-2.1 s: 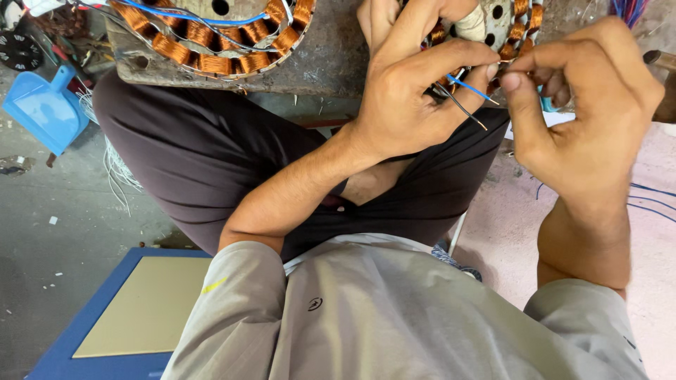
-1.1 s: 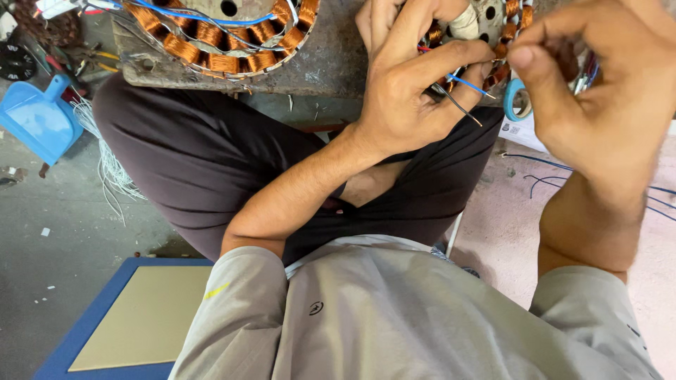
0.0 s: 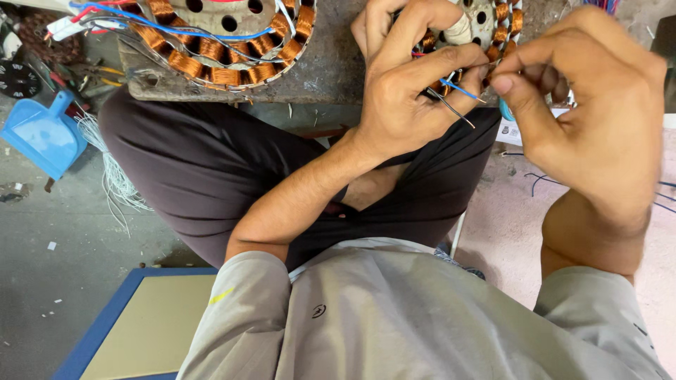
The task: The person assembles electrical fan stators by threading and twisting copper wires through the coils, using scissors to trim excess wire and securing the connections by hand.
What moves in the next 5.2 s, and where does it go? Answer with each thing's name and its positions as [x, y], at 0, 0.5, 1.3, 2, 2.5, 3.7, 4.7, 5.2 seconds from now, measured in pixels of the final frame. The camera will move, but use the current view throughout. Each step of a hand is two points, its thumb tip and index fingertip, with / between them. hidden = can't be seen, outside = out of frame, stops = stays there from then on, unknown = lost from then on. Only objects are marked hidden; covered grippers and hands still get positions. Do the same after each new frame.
blue-handled scissors: [507, 108] [507, 108] [507, 108] [507, 108] [507, 108] [532, 69] [528, 182] [507, 183]
copper-wound fan stator with lead wires: [461, 30] [461, 30] [463, 29] [462, 28] [462, 26] [468, 23] [518, 34] [522, 44]
left hand: [482, 77]/[478, 54] [481, 79]/[477, 53] [485, 77]/[484, 56] [484, 81]/[485, 58] [486, 80]/[484, 58] [490, 78]/[486, 59] [523, 63]/[527, 50] [527, 69]/[535, 54]
right hand: [511, 81]/[520, 75] [509, 75]/[518, 73] [527, 53]/[527, 42] [530, 63]/[531, 54] [535, 67]/[538, 60] [545, 91]/[563, 69] [579, 240]/[516, 237] [569, 235]/[496, 238]

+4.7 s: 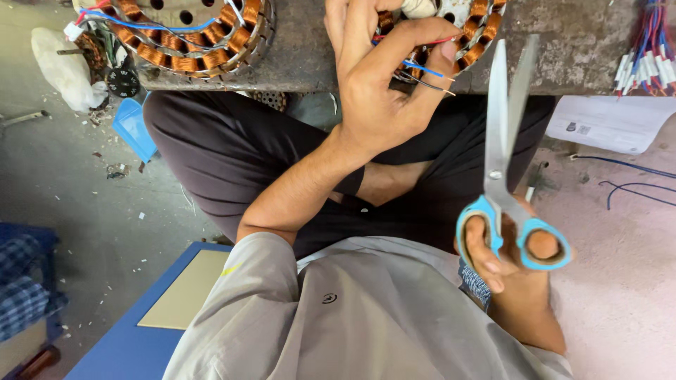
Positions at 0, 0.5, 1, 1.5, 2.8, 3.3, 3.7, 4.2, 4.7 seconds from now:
blue-handled scissors: [499, 177] [476, 178] [475, 175] [477, 169] [383, 99] stops
copper-wound fan stator with lead wires: [435, 13] [443, 23] [439, 28] [430, 36] outside outside outside [397, 15] [394, 19]
left hand: [450, 43]/[445, 29] [459, 49]/[454, 33] [457, 55]/[454, 36] [451, 52]/[448, 36] [430, 75]/[416, 27] [423, 64]/[415, 34] [425, 70]/[410, 39] [418, 66]/[408, 35] [420, 64]/[409, 26]
right hand: [569, 249]/[492, 240] [554, 242]/[468, 239] [547, 238]/[467, 233] [542, 222]/[477, 228] [430, 47]/[407, 39] [458, 35]/[457, 21] [453, 28]/[454, 21] [448, 39]/[430, 37] [460, 75]/[476, 22]

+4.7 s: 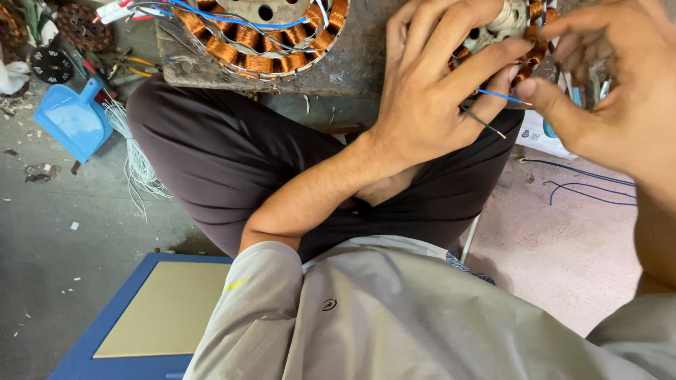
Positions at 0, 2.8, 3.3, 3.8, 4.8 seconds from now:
copper-wound fan stator with lead wires: [499, 27] [527, 40] [557, 64] [552, 57] [542, 57]
right hand: [527, 88]/[558, 41] [567, 54]/[581, 42] [574, 63]/[586, 55] [585, 61]/[564, 85] [567, 76]/[544, 89]

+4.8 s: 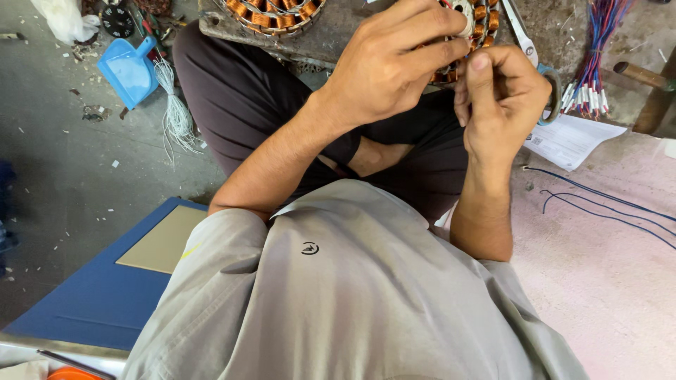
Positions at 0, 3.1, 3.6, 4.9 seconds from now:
copper-wound fan stator with lead wires: [452, 32] [451, 32] [460, 35] [463, 41]
left hand: [445, 59]/[461, 40] [459, 23]/[461, 15] [455, 68]/[463, 55] [447, 50]/[465, 39]
right hand: [480, 54]/[469, 68] [502, 63]/[515, 60] [527, 49]/[537, 50] [503, 72]/[502, 62]

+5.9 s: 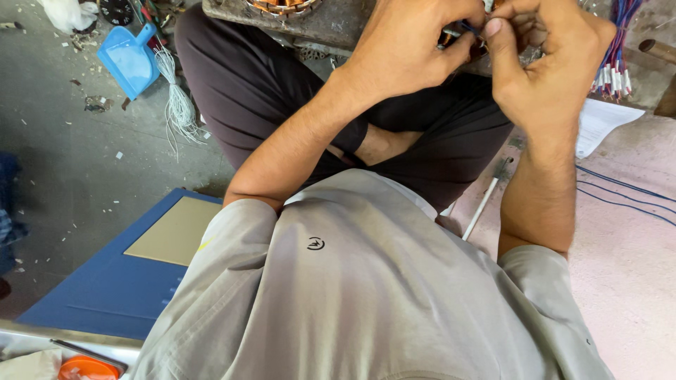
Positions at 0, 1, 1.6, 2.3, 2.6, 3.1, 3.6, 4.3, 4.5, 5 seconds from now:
copper-wound fan stator with lead wires: [471, 15] [469, 17] [459, 26] [460, 25] [463, 26] [460, 22] [452, 20] [454, 12] [460, 8] [460, 5]
left hand: [476, 39]/[477, 25] [468, 37]/[470, 26] [465, 32]/[456, 26] [462, 39]/[458, 33] [461, 40]/[462, 28] [460, 39]/[457, 30] [458, 36]/[457, 21] [462, 37]/[465, 16] [461, 39]/[465, 18] [467, 35]/[461, 21]
right hand: [505, 29]/[501, 23] [500, 73]/[479, 57] [511, 68]/[485, 29] [512, 38]/[517, 36] [498, 54]/[498, 51] [508, 28]/[517, 29] [492, 42]/[492, 39] [506, 32]/[499, 26] [509, 42]/[507, 34] [509, 25]/[503, 14]

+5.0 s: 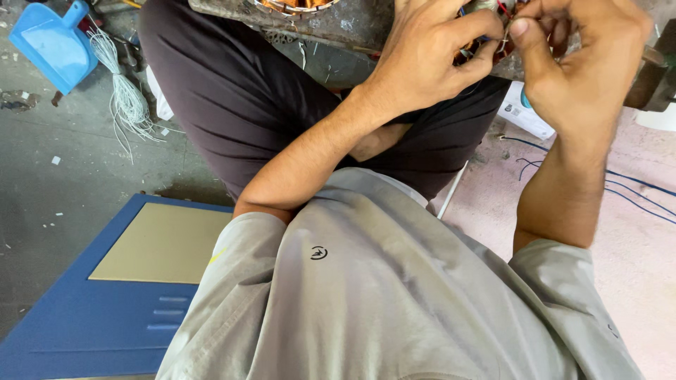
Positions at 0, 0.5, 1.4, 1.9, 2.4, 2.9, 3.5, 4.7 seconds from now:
blue-handled scissors: [528, 93] [528, 93] [528, 93] [528, 93] [528, 93] [528, 93] [528, 93] [591, 57]
copper-wound fan stator with lead wires: [486, 15] [486, 17] [489, 12] [491, 20] [491, 19] [492, 18] [496, 20] [518, 15]
left hand: [493, 47]/[490, 33] [493, 48]/[491, 36] [492, 54]/[496, 35] [494, 52]/[496, 34] [495, 54]/[498, 34] [496, 51]/[500, 33] [494, 51]/[501, 34] [513, 53]/[516, 45]
right hand: [531, 38]/[529, 28] [519, 62]/[518, 52] [519, 72]/[517, 68] [520, 73]/[519, 66] [518, 70]/[522, 67] [518, 66]/[522, 65] [531, 54]/[535, 43] [550, 106]/[572, 90]

